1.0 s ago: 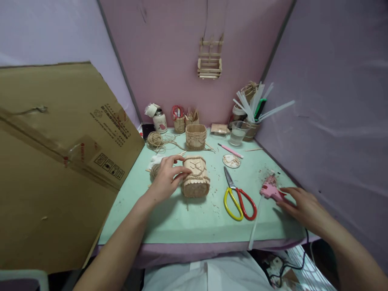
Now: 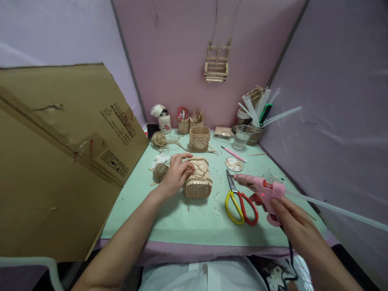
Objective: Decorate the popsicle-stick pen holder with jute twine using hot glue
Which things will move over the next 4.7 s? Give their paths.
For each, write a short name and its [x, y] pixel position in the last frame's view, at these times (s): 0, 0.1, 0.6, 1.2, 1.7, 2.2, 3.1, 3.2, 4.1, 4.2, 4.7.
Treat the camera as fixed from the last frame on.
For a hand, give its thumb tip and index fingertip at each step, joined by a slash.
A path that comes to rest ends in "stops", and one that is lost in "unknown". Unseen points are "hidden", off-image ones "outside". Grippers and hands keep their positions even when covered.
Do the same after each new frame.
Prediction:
pink hot glue gun: [266, 193] [255, 191] [221, 186] [213, 184] [212, 184] [213, 184] [207, 180] [209, 180] [266, 190] [270, 190] [261, 199]
right hand: [266, 196]/[255, 197] [258, 196]/[245, 198] [238, 191]/[230, 196] [231, 187]/[229, 195] [231, 187]/[230, 197] [231, 186]/[231, 197] [225, 184]/[226, 196] [227, 185]/[229, 198] unknown

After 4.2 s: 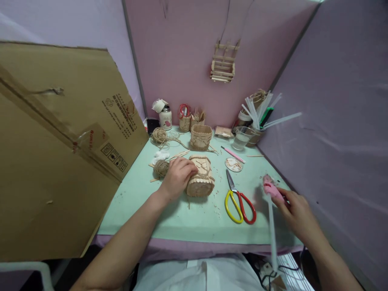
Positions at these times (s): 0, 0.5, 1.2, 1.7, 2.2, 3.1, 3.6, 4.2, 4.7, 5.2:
pink hot glue gun: [272, 191] [269, 200] stops
right hand: [271, 194]/[270, 190] [256, 187]/[250, 179] [208, 171]/[207, 174] [217, 171]/[207, 171] [216, 172]/[205, 169] [211, 177]/[201, 176] [212, 177]/[201, 177] [209, 178]/[198, 176] [214, 175]/[202, 172] [211, 178]/[202, 177]

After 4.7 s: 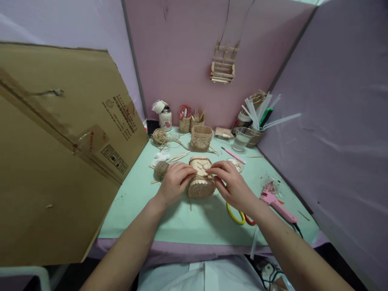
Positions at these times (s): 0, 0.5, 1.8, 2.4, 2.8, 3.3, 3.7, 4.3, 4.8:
pink hot glue gun: [274, 202] [274, 202] [274, 202] [274, 202] [275, 201] [280, 193] [228, 197] [197, 189] [200, 187]
left hand: [193, 174]/[197, 173] [194, 175]/[196, 175] [186, 174]/[196, 175] [191, 172]/[195, 174] [192, 171]/[194, 173] [193, 167]/[195, 171] stops
right hand: [216, 177]/[205, 173] [214, 179]/[204, 179] [209, 179]/[199, 175] [276, 201]/[277, 197] [267, 203]/[272, 201] [278, 194]/[268, 195] [240, 200]/[236, 208] [220, 189]/[223, 199] [221, 189]/[226, 200]

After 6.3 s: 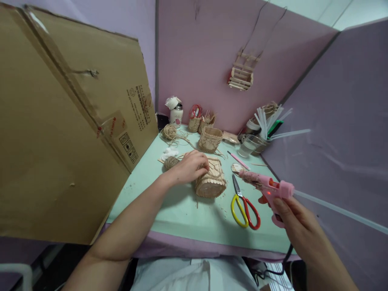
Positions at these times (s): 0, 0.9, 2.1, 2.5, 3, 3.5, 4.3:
pink hot glue gun: [273, 191] [278, 213] [280, 215] stops
right hand: [270, 196]/[261, 201] [277, 212]/[282, 210] [212, 171]/[211, 176] [213, 171]/[212, 177] [214, 172]/[213, 175] [213, 177]/[209, 176] [215, 177]/[211, 175]

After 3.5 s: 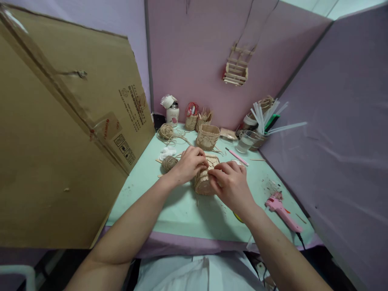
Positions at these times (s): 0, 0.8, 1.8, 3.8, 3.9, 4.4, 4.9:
popsicle-stick pen holder: [205, 176] [205, 176] [205, 176] [219, 171] [219, 170] [217, 170] [212, 165]
left hand: [206, 165]/[208, 168] [205, 167]/[207, 168] [172, 131]/[170, 146] [213, 184]/[228, 164] [212, 183]/[227, 163] [208, 180]/[223, 160] [200, 177]/[221, 166]
right hand: [211, 175]/[208, 174] [213, 175]/[209, 173] [228, 183]/[227, 180] [221, 184]/[236, 156] [223, 186]/[235, 156] [230, 182]/[234, 159] [231, 181]/[230, 171]

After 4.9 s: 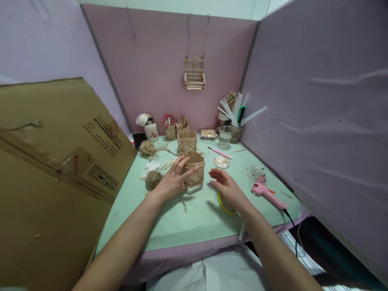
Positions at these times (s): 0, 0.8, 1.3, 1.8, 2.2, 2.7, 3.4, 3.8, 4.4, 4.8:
popsicle-stick pen holder: [193, 169] [191, 173] [191, 173] [190, 173] [188, 162] stops
short jute twine snippet: hidden hidden hidden hidden hidden hidden [223, 160] [226, 157] [219, 192] [214, 198]
left hand: [185, 184]/[198, 169] [190, 193]/[177, 157] [189, 189]/[176, 157] [192, 191]/[175, 156] [191, 179]/[173, 147] [185, 169]/[179, 153] [211, 188]/[218, 187] [211, 188]/[217, 189] [218, 193]/[217, 195] [213, 195]/[212, 199]
right hand: [210, 180]/[210, 171] [205, 203]/[210, 210] unknown

